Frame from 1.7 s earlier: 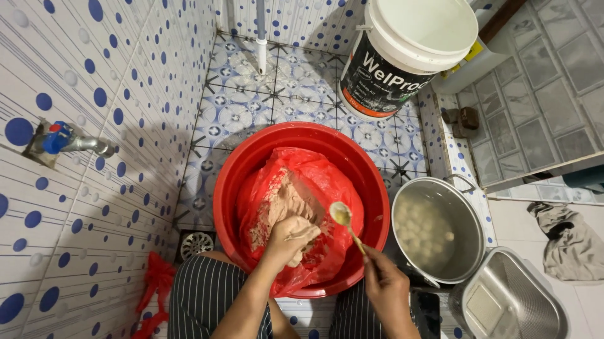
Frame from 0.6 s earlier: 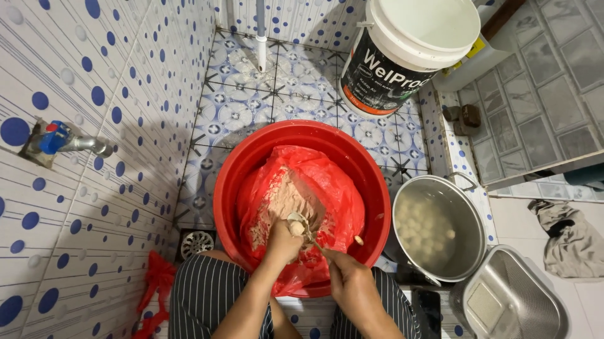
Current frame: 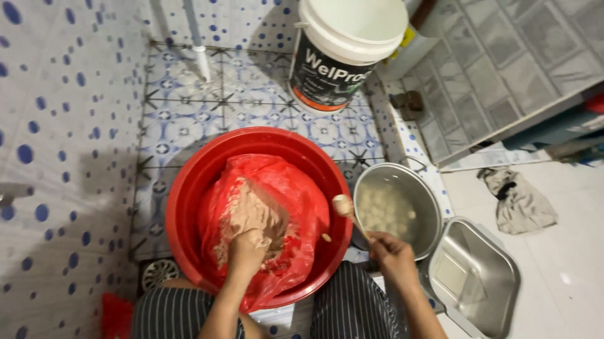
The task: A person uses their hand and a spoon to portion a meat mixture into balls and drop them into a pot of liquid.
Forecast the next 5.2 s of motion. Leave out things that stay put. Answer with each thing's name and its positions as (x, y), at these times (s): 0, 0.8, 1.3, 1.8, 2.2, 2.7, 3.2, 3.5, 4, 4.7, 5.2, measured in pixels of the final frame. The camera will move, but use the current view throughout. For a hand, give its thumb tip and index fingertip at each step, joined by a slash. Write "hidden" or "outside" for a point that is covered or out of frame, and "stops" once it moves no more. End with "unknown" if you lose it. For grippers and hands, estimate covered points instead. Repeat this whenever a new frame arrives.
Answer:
gold metal spoon: (356, 223) (392, 218) (290, 259) (280, 265) (275, 266) (308, 239) (329, 244) (317, 244) stops
handful of meat mixture: (253, 242) (252, 244) (252, 257) (249, 249) (250, 235) (253, 247) (257, 243) (257, 241) (258, 243) (262, 239) (259, 237)
left hand: (266, 243)/(263, 242) (265, 239)/(261, 243) (243, 227)/(256, 223) (229, 225)/(233, 232) (260, 224)/(260, 220) (256, 221)/(259, 230) (274, 243)/(268, 237) (259, 222)/(265, 242) (270, 243)/(268, 241) (274, 242)/(272, 231) (277, 230)/(269, 233)
right hand: (373, 243)/(366, 237) (402, 236)/(398, 232) (312, 275)/(305, 266) (297, 283)/(289, 270) (289, 285)/(282, 276) (328, 261)/(321, 253) (341, 266)/(337, 256) (327, 265)/(323, 256) stops

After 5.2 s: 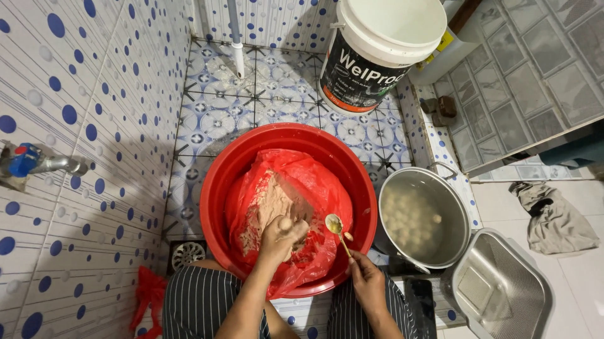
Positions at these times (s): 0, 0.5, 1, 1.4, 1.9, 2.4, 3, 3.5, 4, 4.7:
gold metal spoon: (342, 240) (342, 241) (341, 241) (342, 241) (343, 240) (311, 234) (302, 244) (329, 246) (420, 232) (410, 226)
pale meatball: hidden hidden hidden hidden hidden hidden (282, 232) (313, 228) (409, 224) hidden
left hand: (305, 225)/(297, 227) (301, 237)/(299, 226) (294, 219)/(299, 230) (302, 239)/(297, 225) (299, 228)/(301, 235) (300, 247)/(299, 233) (292, 238)/(295, 235) (296, 237)/(290, 237) (294, 241)/(287, 245) (294, 241)/(286, 246)
right hand: (351, 262)/(349, 252) (351, 263)/(348, 253) (349, 263)/(348, 253) (351, 263)/(348, 252) (353, 264)/(351, 254) (336, 265)/(330, 246) (324, 270)/(313, 251) (347, 264)/(339, 258) (434, 250)/(429, 245) (421, 240)/(417, 236)

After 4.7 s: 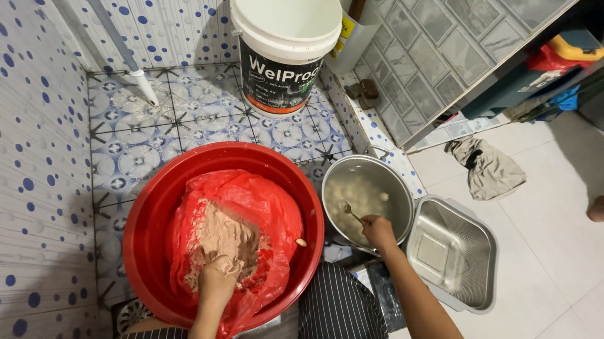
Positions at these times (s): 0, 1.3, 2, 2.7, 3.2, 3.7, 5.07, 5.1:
gold metal spoon: (354, 216) (320, 227) (262, 282) (312, 267) (314, 266) (305, 282) (436, 329) (436, 331)
handful of meat mixture: (224, 266) (218, 272) (236, 261) (215, 269) (200, 322) outside outside outside
left hand: (238, 266)/(230, 275) (228, 257)/(225, 254) (258, 266)/(250, 263) (226, 265)/(218, 256) (184, 293)/(206, 308) outside outside outside
right hand: (366, 226)/(362, 223) (338, 248)/(331, 242) (277, 287)/(271, 289) (326, 286)/(320, 281) (327, 285)/(321, 280) (310, 302)/(307, 302) outside outside

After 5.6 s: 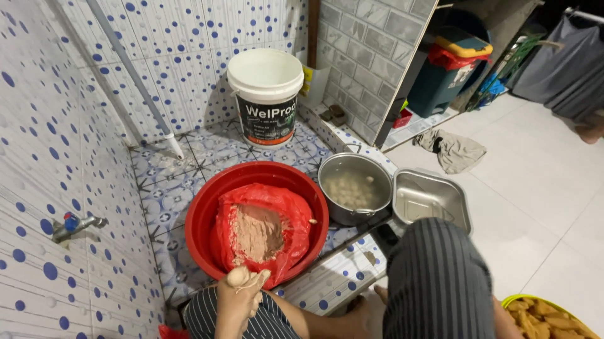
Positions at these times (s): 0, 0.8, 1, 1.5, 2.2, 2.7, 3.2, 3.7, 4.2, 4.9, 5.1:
gold metal spoon: (409, 235) (398, 220) (373, 224) (317, 225) (279, 181) (272, 189) (269, 200) (282, 208) (342, 185) (297, 216) (286, 235)
handful of meat mixture: (247, 283) (252, 269) (248, 264) (251, 227) (259, 205) (265, 213) (260, 222) (260, 225) (256, 230) (264, 228) (261, 224)
pale meatball: hidden hidden hidden hidden hidden (264, 210) (257, 211) (267, 206) (333, 183) hidden hidden
left hand: (265, 274)/(258, 283) (271, 261)/(261, 265) (267, 259)/(258, 262) (267, 225)/(259, 219) (266, 193)/(268, 202) (279, 209)/(272, 208) (272, 216)/(270, 212) (271, 224)/(263, 223) (268, 228)/(263, 234) (267, 218)/(258, 218) (273, 222)/(266, 215)
right hand: (439, 268)/(431, 265) (333, 288)/(331, 289) (316, 259)/(316, 261) (334, 222)/(332, 225) (299, 188)/(294, 187) (302, 201)/(286, 186) (299, 221)/(281, 196) (301, 207)/(294, 210) (353, 191)/(350, 189) (316, 216)/(309, 217) (305, 231)/(299, 234)

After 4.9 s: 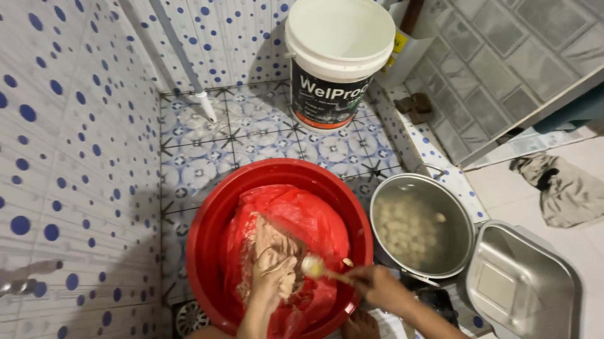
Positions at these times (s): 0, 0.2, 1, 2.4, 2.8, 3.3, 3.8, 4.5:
gold metal spoon: (330, 274) (308, 302) (318, 295) (326, 288) stops
handful of meat mixture: (281, 275) (278, 269) (268, 264) (272, 267) stops
left hand: (289, 263)/(278, 254) (295, 270)/(287, 257) (266, 258)/(265, 246) (288, 269)/(281, 263) (277, 254)/(280, 268) (291, 268)/(286, 258) (291, 266)/(283, 265) (288, 269)/(285, 264)
right hand: (357, 285)/(346, 280) (337, 307)/(326, 306) (345, 303)/(334, 304) (350, 302)/(342, 298) stops

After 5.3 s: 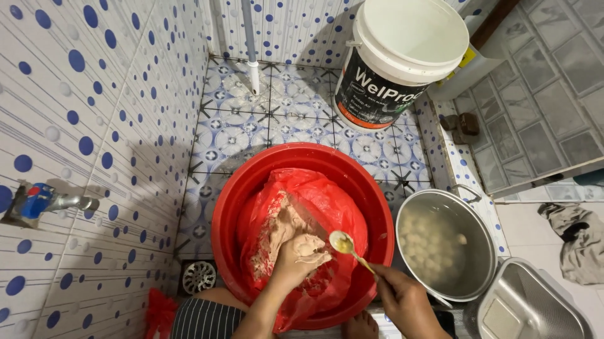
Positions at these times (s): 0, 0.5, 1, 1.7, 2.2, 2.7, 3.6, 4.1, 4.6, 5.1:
gold metal spoon: (357, 257) (331, 248) (326, 259) (415, 243) (433, 244) (429, 251) (442, 251) (434, 245) (425, 241) (438, 245)
handful of meat mixture: (309, 249) (306, 261) (303, 260) (303, 254) (299, 253) (296, 252) (296, 255) (302, 273) (307, 277) (307, 277)
pale meatball: hidden (305, 252) (308, 253) (404, 228) hidden hidden hidden hidden hidden hidden
left hand: (327, 259)/(320, 245) (325, 263)/(323, 252) (317, 262)/(312, 254) (313, 258)/(308, 261) (308, 257)/(304, 261) (304, 256)/(303, 258) (301, 259)/(305, 263) (310, 275)/(308, 256) (317, 286)/(311, 270) (302, 286)/(310, 267)
right hand: (379, 285)/(371, 268) (359, 278)/(350, 257) (351, 287)/(339, 270) (431, 265)/(425, 258) (448, 266)/(443, 258) (450, 269)/(443, 263) (460, 272)/(455, 263) (451, 268)/(445, 259) (442, 263)/(437, 254) (453, 265)/(447, 258)

